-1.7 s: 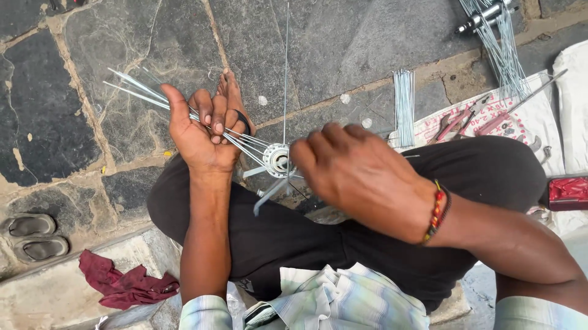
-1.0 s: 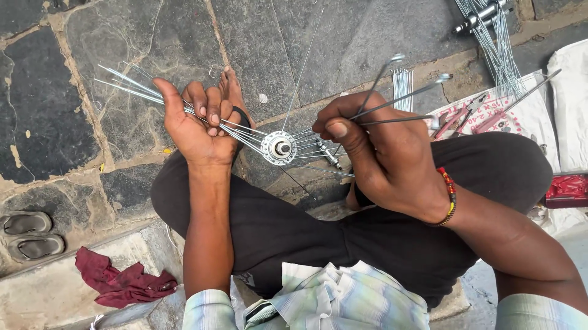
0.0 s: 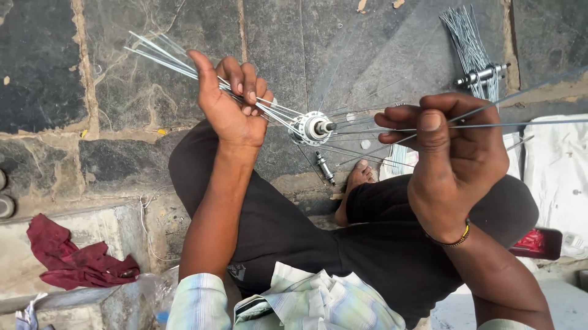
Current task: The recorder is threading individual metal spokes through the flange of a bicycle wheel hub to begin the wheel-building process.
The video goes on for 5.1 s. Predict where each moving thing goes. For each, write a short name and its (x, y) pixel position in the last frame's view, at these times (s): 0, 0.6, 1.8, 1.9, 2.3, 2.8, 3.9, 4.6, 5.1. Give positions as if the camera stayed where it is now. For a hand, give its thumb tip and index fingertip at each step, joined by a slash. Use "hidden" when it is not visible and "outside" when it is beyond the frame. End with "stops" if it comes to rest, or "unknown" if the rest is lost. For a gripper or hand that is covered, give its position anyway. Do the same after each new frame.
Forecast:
bicycle hub with threaded spokes: (312, 128) (308, 128) (274, 105) (276, 98) (280, 92) (295, 67) (367, 70) (344, 79) (338, 81)
handful of loose metal spokes: (469, 119) hidden hidden hidden hidden (526, 101) (393, 67) (456, 73) (453, 80)
left hand: (187, 55)/(231, 90) (181, 56)/(226, 91) (135, 88)/(186, 110) (154, 84)/(191, 108) (177, 76)/(190, 100) (154, 43)/(224, 67) (292, 96)/(324, 116) (262, 80)/(305, 106) (257, 81)/(301, 105)
right hand: (429, 114)/(430, 108) (363, 150)/(361, 142) (452, 102)/(457, 102) (428, 130)/(434, 131) (425, 128)/(428, 122) (573, 106)/(564, 106) (390, 56)/(390, 55) (422, 65)/(447, 66) (423, 70)/(447, 73)

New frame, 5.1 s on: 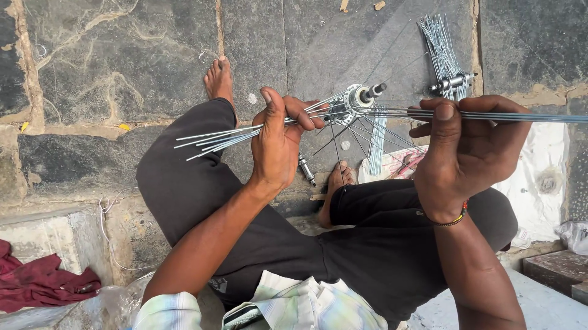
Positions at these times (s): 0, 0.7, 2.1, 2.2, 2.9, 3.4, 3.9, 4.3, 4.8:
bicycle hub with threaded spokes: (350, 104) (354, 106) (350, 113) (351, 114) (356, 115) (355, 117) (356, 118) (353, 118) (350, 124)
handful of loose metal spokes: (478, 116) (479, 109) (475, 109) (476, 100) (480, 93) (478, 94) (477, 91) hidden hidden
left hand: (263, 97)/(306, 125) (267, 97)/(308, 127) (282, 116)/(318, 144) (285, 118)/(319, 144) (293, 122)/(324, 147) (292, 124)/(321, 148) (288, 120)/(321, 148) (270, 109)/(309, 141) (266, 100)/(308, 139)
right hand: (449, 103)/(470, 108) (449, 101)/(470, 103) (445, 101)/(462, 106) (443, 94)/(460, 99) (443, 86)/(462, 90) (444, 88)/(462, 89) (441, 86)/(458, 89) (413, 125)/(423, 91) (383, 131)/(408, 78)

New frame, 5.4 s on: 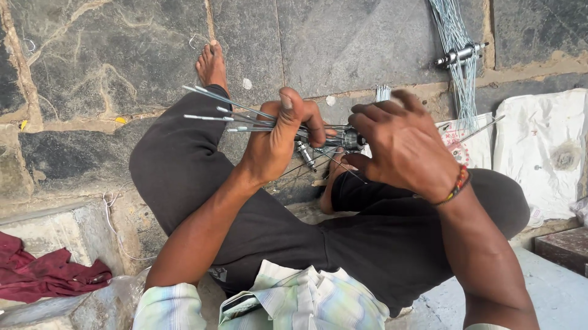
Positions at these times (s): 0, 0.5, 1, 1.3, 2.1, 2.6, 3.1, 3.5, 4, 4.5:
bicycle hub with threaded spokes: (340, 138) (338, 140) (334, 77) (331, 74) (318, 126) (309, 127) (308, 128) (310, 130) (306, 149) (302, 112)
single metal spoke: hidden hidden hidden hidden (411, 197) (388, 207) (371, 216) hidden hidden hidden
left hand: (285, 104)/(315, 145) (267, 59)/(295, 109) outside/(284, 69) outside/(280, 62) outside/(291, 49) outside/(290, 49) outside/(287, 57) (265, 1)/(291, 58) (345, 39)/(338, 84) (362, 46)/(366, 68)
right hand: (352, 160)/(357, 122) (375, 189)/(385, 123) (393, 122)/(401, 118) (396, 121)/(403, 114) (386, 178)/(402, 174) (371, 183)/(380, 185) (351, 186)/(359, 190) (377, 155)/(381, 134) (356, 88)/(347, 80) (463, 22)/(440, 18)

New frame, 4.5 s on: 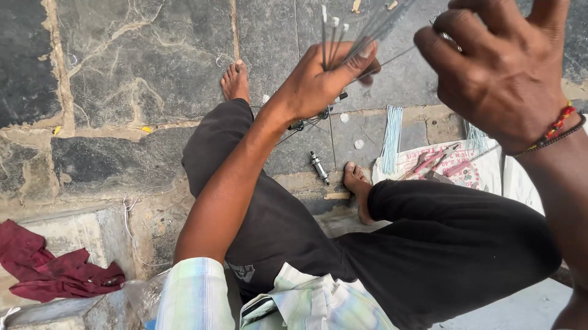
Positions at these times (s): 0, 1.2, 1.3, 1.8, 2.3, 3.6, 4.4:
bicycle hub with threaded spokes: (314, 112) (312, 100) (310, 100) (321, 94) (356, 112) (342, 113) (330, 97)
left hand: (367, 54)/(371, 77) (337, 38)/(343, 38) (335, 38)/(343, 38) (365, 50)/(357, 61) (395, 81)/(386, 70) (395, 63)/(387, 67) (390, 48)/(376, 60)
right hand: (453, 38)/(434, 34) (328, 117)/(330, 115) (333, 119)/(338, 120) (343, 131)/(351, 134) (455, 81)/(472, 61) (320, 133)/(327, 122) (323, 131)/(333, 123)

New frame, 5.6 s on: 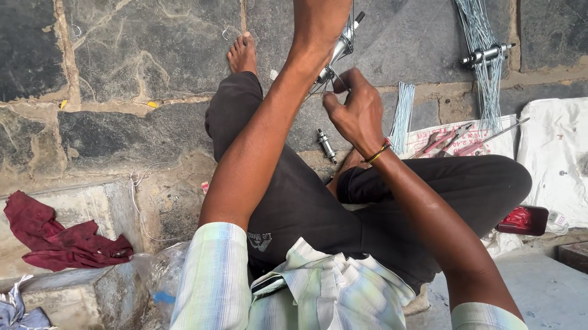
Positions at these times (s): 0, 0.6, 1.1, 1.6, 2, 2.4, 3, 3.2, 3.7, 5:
bicycle hub with threaded spokes: (336, 50) (358, 73) (386, 97) (390, 53) (394, 73) (376, 68) (385, 84) (380, 92) (397, 85) (393, 101)
left hand: outside (422, 18)/(434, 11) (436, 56)/(457, 5) outside outside/(387, 4) outside/(402, 23) outside/(408, 37) (448, 38)/(431, 51) outside/(416, 17) (434, 70)/(434, 42)
right hand: (328, 95)/(339, 92) (479, 59)/(430, 69) (425, 79)/(415, 113) (398, 86)/(387, 99) (383, 91)/(391, 88) (404, 95)/(410, 93) (426, 102)/(419, 80) (487, 108)/(490, 88) (373, 124)/(388, 111) unknown

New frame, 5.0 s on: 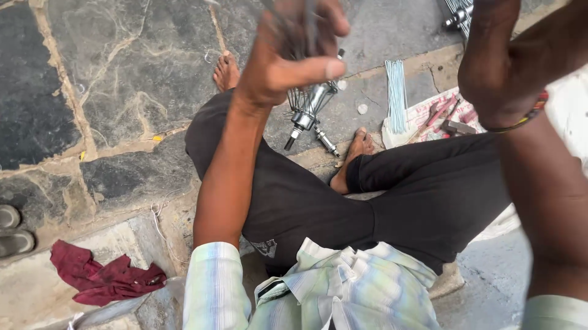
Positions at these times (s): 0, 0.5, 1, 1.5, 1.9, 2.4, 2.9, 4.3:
bicycle hub with threaded spokes: (313, 103) (301, 116) outside (352, 41) (381, 34) (382, 29) (381, 42) (393, 34)
left hand: (342, 65)/(337, 38) (222, 46)/(228, 27) outside (330, 9)/(330, 11) outside outside/(353, 8) (363, 10)/(364, 25) (276, 123)/(273, 127)

